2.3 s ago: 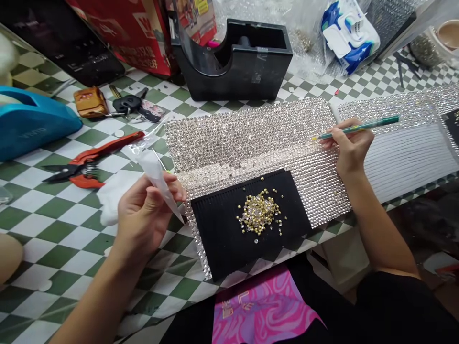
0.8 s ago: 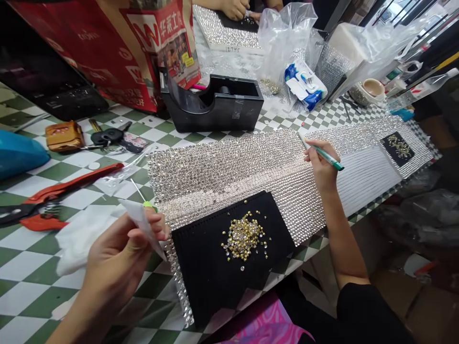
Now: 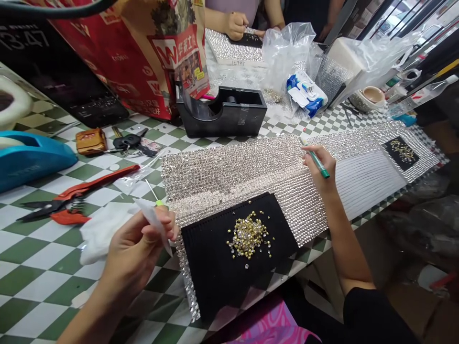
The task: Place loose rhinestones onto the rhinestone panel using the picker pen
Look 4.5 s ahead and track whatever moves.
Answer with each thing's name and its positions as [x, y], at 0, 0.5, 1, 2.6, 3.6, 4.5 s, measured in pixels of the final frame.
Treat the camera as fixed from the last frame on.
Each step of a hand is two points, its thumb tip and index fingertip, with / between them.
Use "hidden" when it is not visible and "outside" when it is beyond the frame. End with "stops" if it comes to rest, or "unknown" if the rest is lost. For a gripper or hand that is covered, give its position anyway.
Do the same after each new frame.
green rhinestone picker pen: [317, 161] [315, 160] [317, 162] [348, 181] [275, 208] [272, 210]
translucent white glue cone: [155, 222] [151, 228] [163, 231] [160, 238] [105, 289] [107, 298]
left hand: [153, 233]/[165, 224] [147, 232]/[160, 224] [157, 230]/[170, 209] [142, 242]/[166, 227] [100, 268]/[110, 282] [104, 277]/[111, 299]
right hand: [305, 154]/[303, 150] [304, 155]/[302, 150] [305, 155]/[302, 151] [327, 173]/[324, 167] [254, 215]/[248, 215] [253, 218]/[246, 216]

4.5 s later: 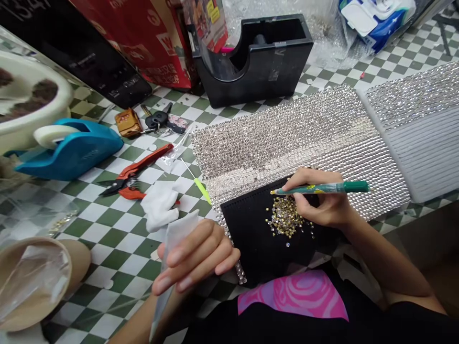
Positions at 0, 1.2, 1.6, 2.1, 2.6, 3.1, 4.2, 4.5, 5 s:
green rhinestone picker pen: [321, 188] [410, 113] [415, 114] [416, 208] [358, 213] [354, 217] [447, 106] [412, 113] [456, 119]
translucent white glue cone: [170, 263] hidden hidden hidden [202, 214] [203, 210] [203, 208] [202, 205] [202, 204]
right hand: [294, 196]/[286, 194] [375, 116]/[372, 115] [381, 115]/[378, 114] [364, 188]/[359, 184] [318, 206]/[314, 203] [314, 208]/[311, 205] [399, 107]/[398, 112] [377, 108]/[372, 115] [400, 111]/[398, 114]

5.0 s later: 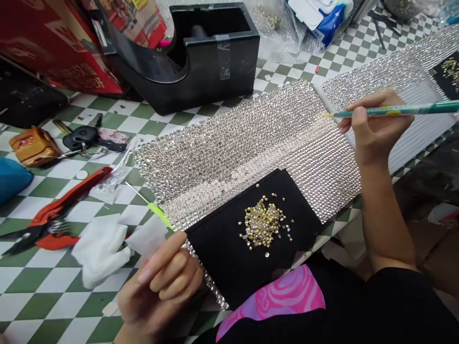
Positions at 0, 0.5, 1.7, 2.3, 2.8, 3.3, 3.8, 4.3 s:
green rhinestone picker pen: [394, 111] [373, 102] [387, 143] [338, 212] [331, 209] [333, 204] [375, 106] [365, 108]
left hand: [145, 281]/[147, 290] [142, 277]/[148, 291] [149, 269]/[151, 289] [143, 278]/[146, 291] [147, 261]/[150, 289] [146, 264]/[150, 285] [143, 260]/[147, 287] [143, 262]/[150, 285]
right hand: [351, 106]/[349, 108] [341, 101]/[342, 105] [345, 140]/[344, 125] [304, 204]/[292, 196] [297, 203]/[286, 199] [300, 198]/[290, 195] [345, 104]/[339, 109] [334, 108]/[328, 112]

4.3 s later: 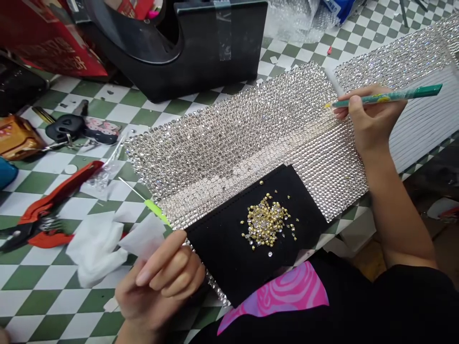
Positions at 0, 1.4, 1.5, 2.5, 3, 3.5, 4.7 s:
green rhinestone picker pen: [384, 97] [339, 191] [339, 191] [401, 100] [390, 89] [393, 100] [329, 190]
left hand: [138, 267]/[149, 288] [126, 287]/[143, 294] [128, 287]/[142, 295] [130, 280]/[147, 291] [131, 277]/[139, 292] [130, 278]/[146, 292] [134, 264]/[147, 291]
right hand: [349, 97]/[341, 101] [301, 189]/[289, 192] [301, 190]/[289, 193] [365, 101]/[359, 102] [350, 95]/[348, 99] [355, 101]/[349, 108] [290, 198]/[281, 206]

